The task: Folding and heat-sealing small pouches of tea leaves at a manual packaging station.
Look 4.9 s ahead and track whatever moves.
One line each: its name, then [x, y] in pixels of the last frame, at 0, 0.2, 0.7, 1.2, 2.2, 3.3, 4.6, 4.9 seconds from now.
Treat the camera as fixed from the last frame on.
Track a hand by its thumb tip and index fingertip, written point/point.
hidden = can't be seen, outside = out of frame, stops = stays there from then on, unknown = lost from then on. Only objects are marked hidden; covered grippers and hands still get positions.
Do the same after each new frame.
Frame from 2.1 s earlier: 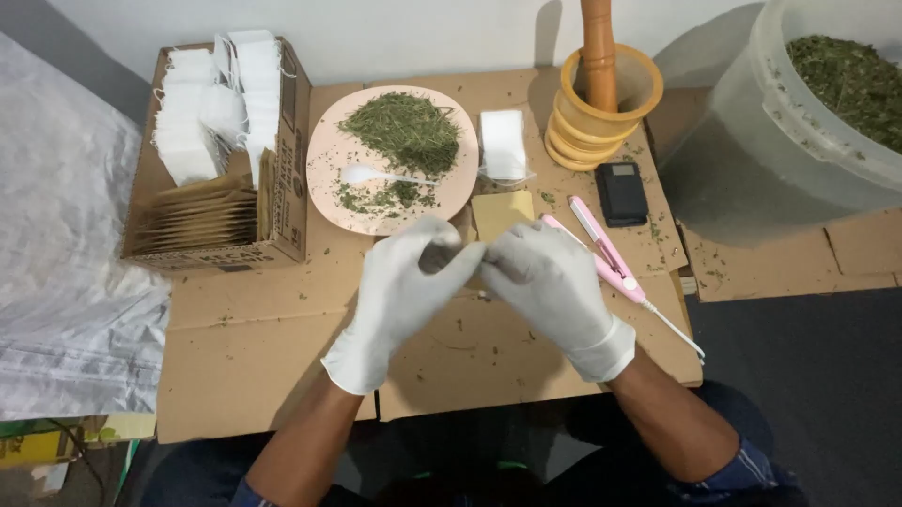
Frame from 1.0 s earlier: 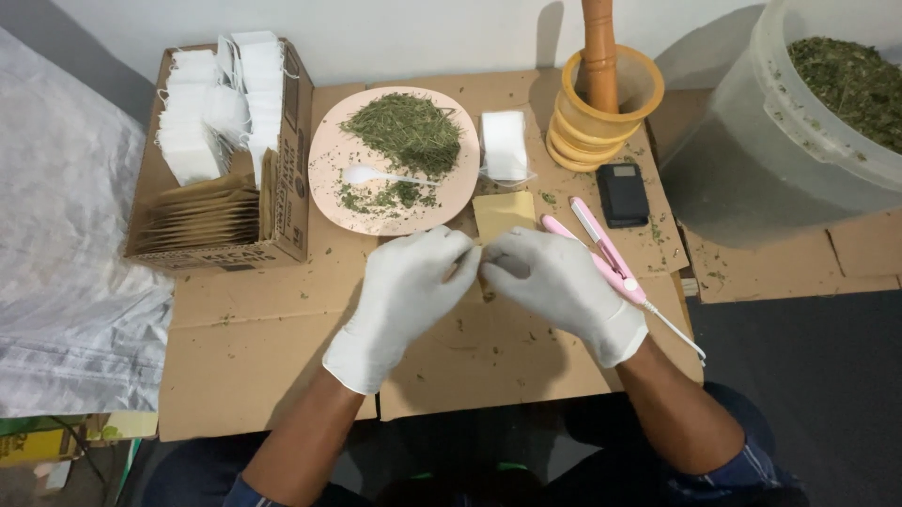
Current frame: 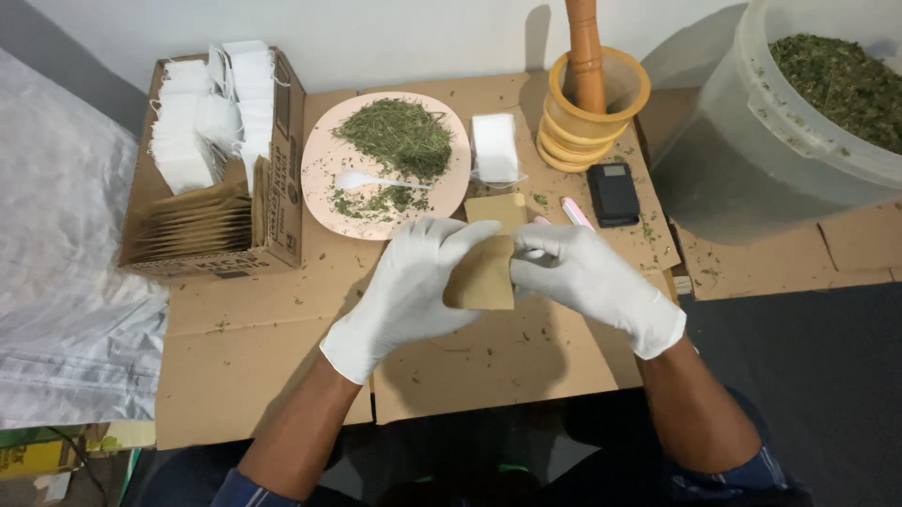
brown kraft paper pouch: [482, 275] [484, 281] [484, 287] [491, 292] [465, 276] [472, 270] [454, 255] [457, 254]
white filled tea bag: hidden [518, 315] [505, 322] [516, 298] [545, 236] [494, 232] [476, 242] [474, 248]
left hand: [470, 303]/[503, 220] [492, 326]/[510, 230] [490, 332]/[503, 239] [489, 326]/[503, 247] [481, 305]/[458, 239] [501, 300]/[458, 225] [469, 270]/[450, 211] [478, 271]/[458, 219]
right hand: [512, 272]/[513, 273] [494, 282]/[484, 265] [492, 294]/[484, 273] [511, 292]/[488, 264] [544, 222]/[536, 186] [498, 236]/[493, 198] [476, 256]/[466, 247] [473, 268]/[466, 262]

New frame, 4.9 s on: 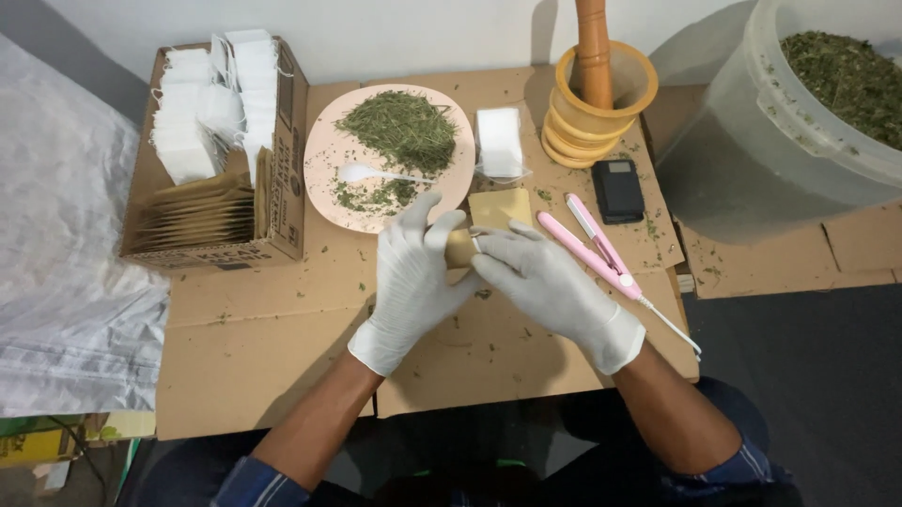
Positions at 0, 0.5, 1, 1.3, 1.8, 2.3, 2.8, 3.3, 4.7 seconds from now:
brown kraft paper pouch: [459, 248] [466, 252] [455, 231] [463, 248] [464, 246] [441, 224] [474, 263] [471, 282] [467, 286]
left hand: [480, 266]/[461, 213] [465, 271]/[462, 229] [415, 205]/[435, 225] [429, 221]/[457, 209] [447, 255]/[451, 240] [437, 236]/[438, 227] [433, 262]/[447, 243] [453, 249]/[453, 236] [448, 264]/[469, 249]
right hand: [476, 262]/[468, 256] [463, 273]/[461, 266] [464, 258]/[442, 240] [475, 294]/[446, 260] [467, 274]/[444, 238] [510, 212]/[529, 169] [479, 250]/[494, 244] [484, 250]/[475, 222] [494, 258]/[480, 252]

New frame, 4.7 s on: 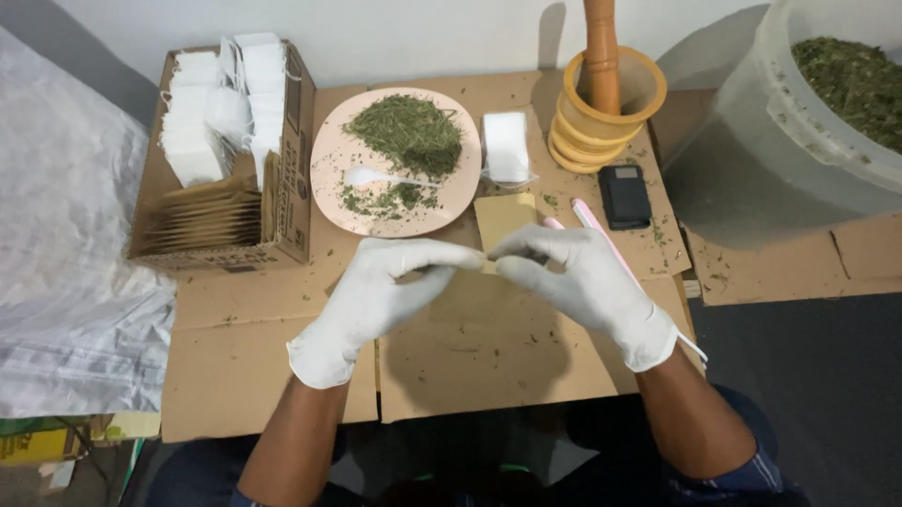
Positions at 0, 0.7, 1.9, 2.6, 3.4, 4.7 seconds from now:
brown kraft paper pouch: [475, 293] [476, 303] [441, 254] [450, 256] [468, 279] [469, 281]
pink heat-sealing iron: [586, 221] [586, 221] [595, 244] [563, 230] [492, 252] [489, 258]
left hand: [456, 271]/[477, 256] [466, 279]/[482, 265] [450, 277]/[446, 240] [449, 275]/[448, 244] [463, 295]/[467, 267] [458, 293]/[461, 255]
right hand: [502, 265]/[488, 259] [496, 267]/[492, 263] [584, 244]/[614, 209] [560, 259]/[577, 215] [510, 281]/[504, 236] [511, 280]/[502, 245]

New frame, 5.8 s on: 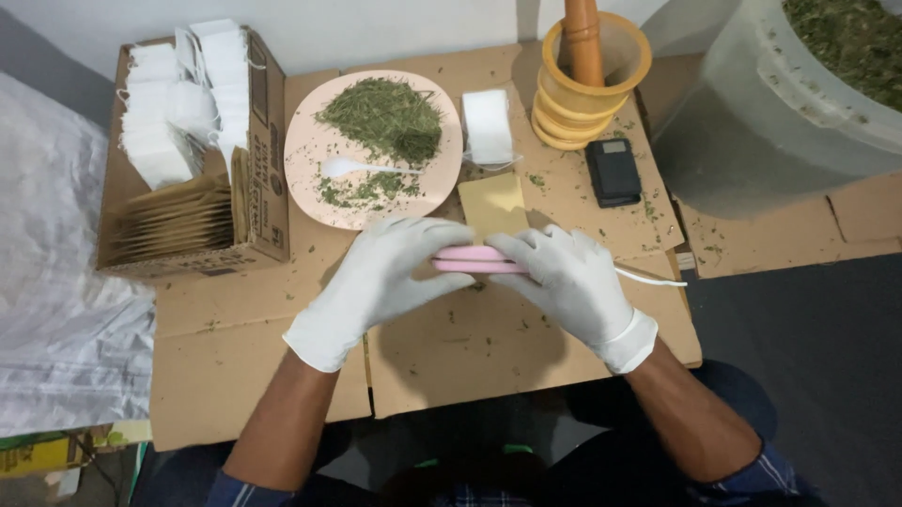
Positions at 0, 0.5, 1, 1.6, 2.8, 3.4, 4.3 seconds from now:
pink heat-sealing iron: [479, 261] [484, 261] [483, 261] [488, 247] [491, 238] [497, 232] [503, 230]
left hand: [466, 278]/[481, 241] [478, 278]/[481, 250] [477, 280]/[486, 250] [469, 273]/[466, 219] [468, 253]/[470, 237] [472, 251]/[473, 237] [458, 233]/[473, 227]
right hand: [494, 275]/[490, 244] [497, 274]/[488, 243] [493, 275]/[488, 248] [505, 269]/[503, 238] [509, 252]/[505, 221] stops

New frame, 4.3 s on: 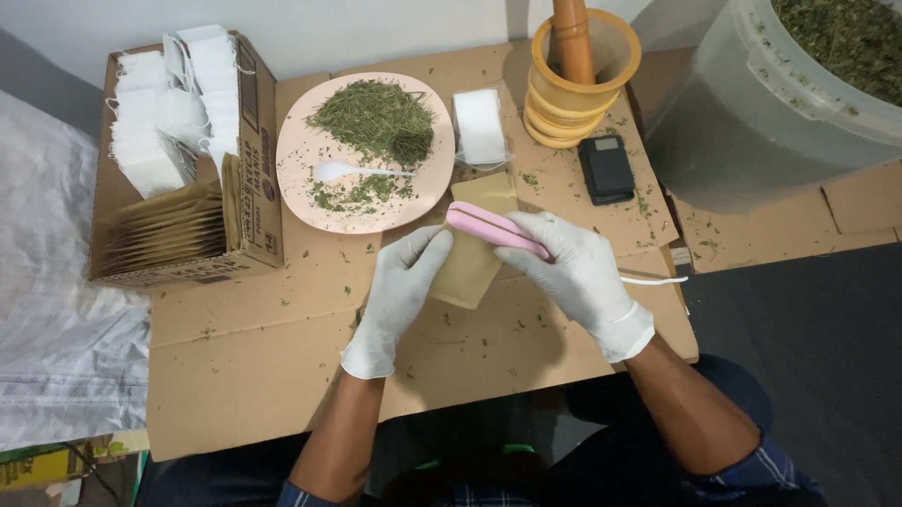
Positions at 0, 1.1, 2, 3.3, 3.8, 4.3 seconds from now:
left hand: [451, 235]/[466, 228] [450, 236]/[463, 225] [470, 236]/[468, 214] [466, 237]/[468, 213] [445, 241]/[458, 219] [444, 238]/[457, 223]

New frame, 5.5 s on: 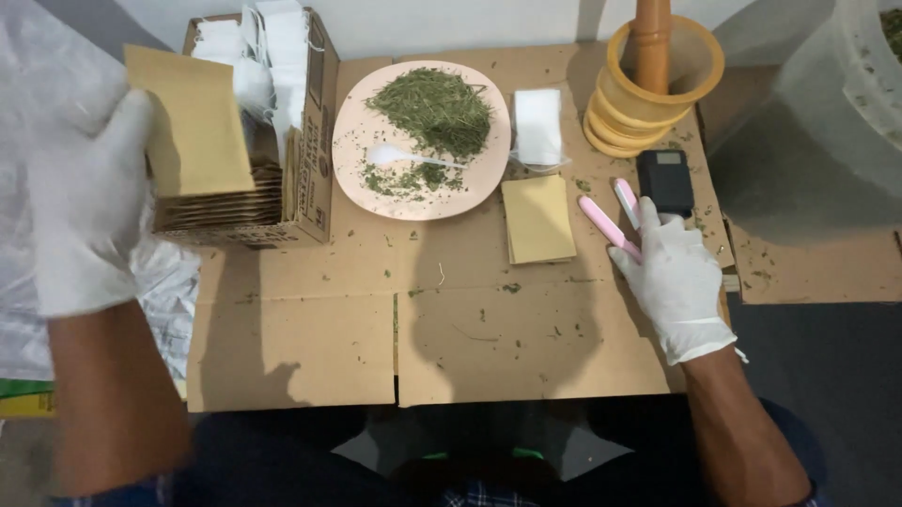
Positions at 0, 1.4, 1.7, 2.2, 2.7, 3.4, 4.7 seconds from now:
brown kraft paper pouch: [192, 123] [291, 160] [293, 160] [292, 172] stops
white filled tea bag: [252, 85] [252, 85] [252, 85] [252, 85] [252, 85] [252, 84] [283, 48]
left hand: [140, 109]/[165, 115] [290, 158]/[285, 144] [286, 159]/[281, 142] [227, 121]/[239, 150] [302, 132]/[274, 139] [258, 107]/[262, 100] [260, 57]/outside
right hand: [613, 253]/[642, 212] [612, 253]/[643, 206] [613, 252]/[643, 207] [607, 244]/[638, 210] [606, 241]/[633, 224] [607, 234]/[636, 229] [624, 236]/[655, 198]

